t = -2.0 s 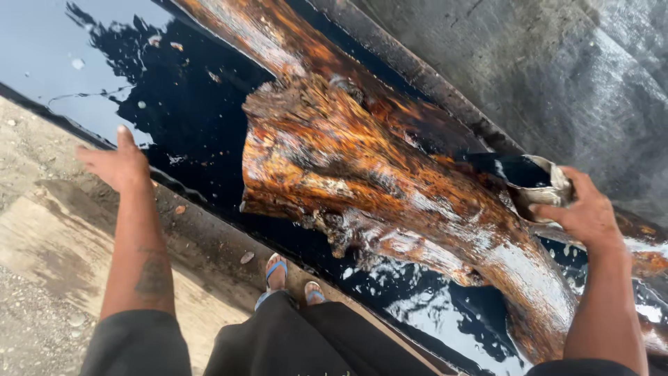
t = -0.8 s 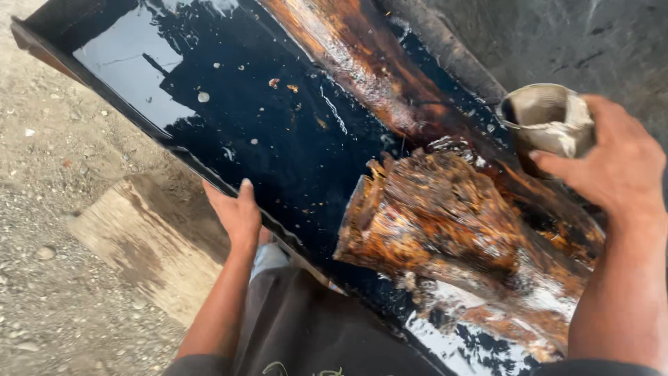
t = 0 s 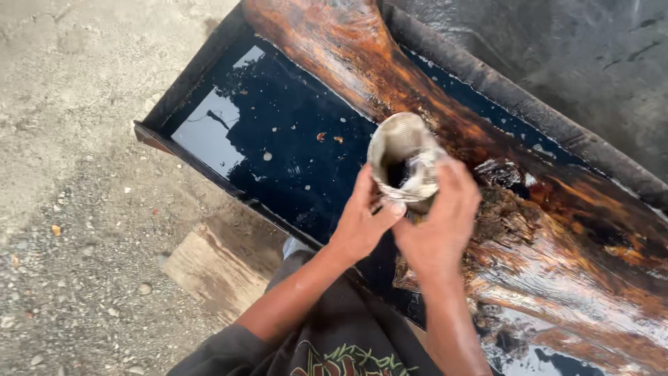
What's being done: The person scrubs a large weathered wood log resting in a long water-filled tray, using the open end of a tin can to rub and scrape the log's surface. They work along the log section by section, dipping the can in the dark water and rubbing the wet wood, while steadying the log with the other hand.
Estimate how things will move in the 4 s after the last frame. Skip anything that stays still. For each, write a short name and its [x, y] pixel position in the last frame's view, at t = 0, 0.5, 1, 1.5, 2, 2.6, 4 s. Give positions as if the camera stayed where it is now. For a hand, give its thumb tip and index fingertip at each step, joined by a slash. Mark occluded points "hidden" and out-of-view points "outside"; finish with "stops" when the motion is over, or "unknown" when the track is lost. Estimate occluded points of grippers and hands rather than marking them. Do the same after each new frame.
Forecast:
dented tin can: [405, 163] [336, 141] [268, 114] [282, 111] [277, 33] outside outside
left hand: [404, 205]/[390, 154] [334, 149]/[325, 120] [252, 132]/[267, 95] [271, 127]/[279, 90] [271, 59]/[265, 6] [285, 5]/outside [338, 14]/outside
right hand: [388, 200]/[440, 160] [430, 223]/[459, 202] [533, 243]/[556, 245] [541, 251]/[559, 244] [557, 244]/[555, 239] [552, 233]/[555, 234] [523, 253]/[542, 250]

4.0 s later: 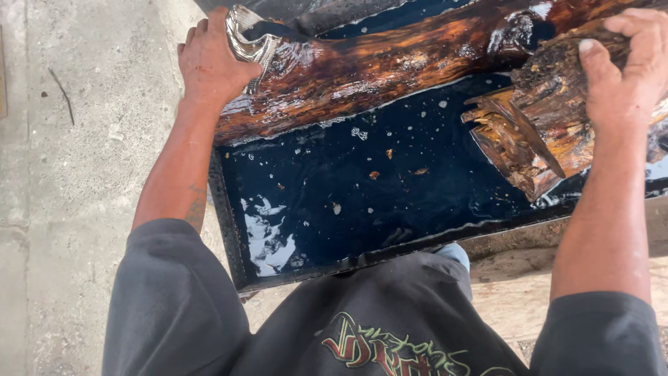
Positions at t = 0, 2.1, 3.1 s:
dented tin can: [248, 44] [235, 106] [362, 77]
left hand: [254, 69]/[222, 10] [243, 130]/[216, 85] [354, 110]/[351, 52]

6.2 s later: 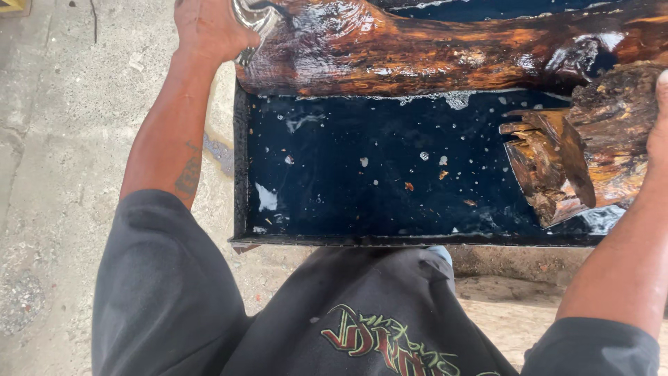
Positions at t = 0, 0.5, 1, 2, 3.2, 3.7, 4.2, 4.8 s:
dented tin can: [254, 23] [334, 44] [456, 30] [344, 148] [572, 16] [523, 23] [479, 28] [377, 144]
left hand: [256, 38]/[238, 4] [328, 67]/[328, 8] [436, 58]/outside [333, 162]/[344, 131] [554, 33]/outside unknown

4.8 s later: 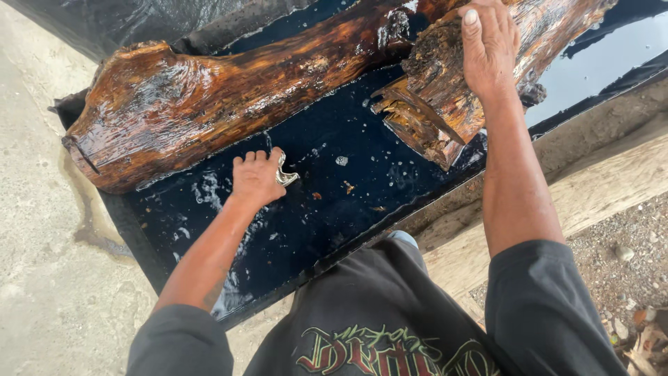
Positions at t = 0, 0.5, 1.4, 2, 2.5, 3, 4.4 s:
dented tin can: [282, 169] [310, 147] [463, 8] [454, 37] [446, 46] [427, 57] [290, 174]
left hand: [278, 189]/[275, 151] [311, 167]/[300, 122] [441, 38]/outside [430, 57]/outside [420, 73]/outside [405, 84]/[438, 1] [291, 190]/[279, 155]
right hand: [470, 20]/[463, 15] [466, 111]/[500, 80] [459, 116]/[497, 82] [468, 110]/[501, 78] [485, 109]/[501, 81] [477, 108]/[499, 79] [464, 139]/[504, 81]

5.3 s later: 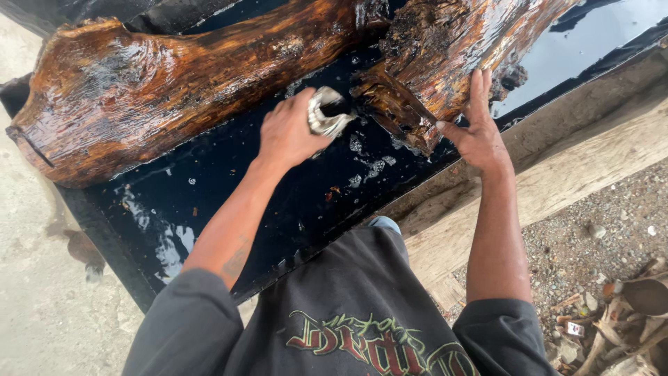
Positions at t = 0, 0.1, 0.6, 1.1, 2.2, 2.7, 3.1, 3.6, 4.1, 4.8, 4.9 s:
dented tin can: [327, 114] [301, 131] [320, 141] [315, 141] [367, 96] [267, 159] [281, 67] [285, 68] [273, 164] [296, 150] [304, 130]
left hand: [329, 139]/[312, 91] [301, 153]/[283, 108] [323, 153]/[307, 105] [317, 157]/[304, 110] [369, 118]/[354, 69] [273, 176]/[246, 132] [289, 85]/[268, 25] [291, 85]/[257, 30] [283, 172]/[249, 152] [136, 208]/[95, 210] [128, 225]/[84, 233]
right hand: [440, 125]/[478, 65] [441, 127]/[480, 67] [436, 127]/[478, 68] [436, 126]/[475, 66] [438, 123]/[479, 62] [440, 124]/[482, 67] [433, 121]/[483, 67] [430, 122]/[468, 96] [279, 191]/[291, 143] [297, 163]/[314, 124] [301, 145]/[320, 104]

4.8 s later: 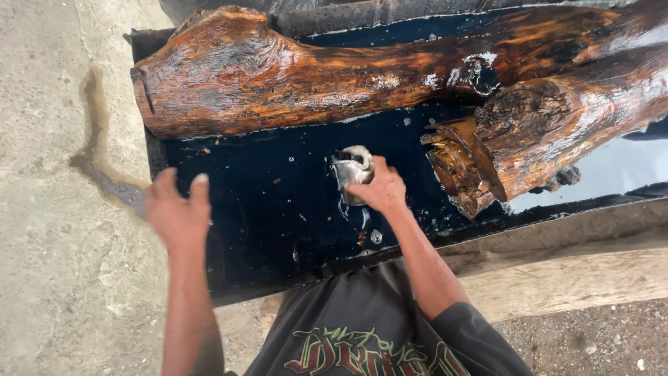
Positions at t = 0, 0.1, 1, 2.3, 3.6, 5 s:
dented tin can: [353, 175] [367, 161] [345, 106] [358, 190] [625, 133] [656, 130]
left hand: [204, 178]/[170, 168] [187, 190]/[147, 184] [190, 188]/[137, 195] [174, 197]/[134, 201] [247, 230]/[216, 225] [246, 244]/[224, 243]
right hand: [350, 187]/[376, 157] [360, 172]/[389, 143] [341, 117]/[365, 75] [354, 208]/[369, 172] [611, 158]/outside [653, 148]/outside

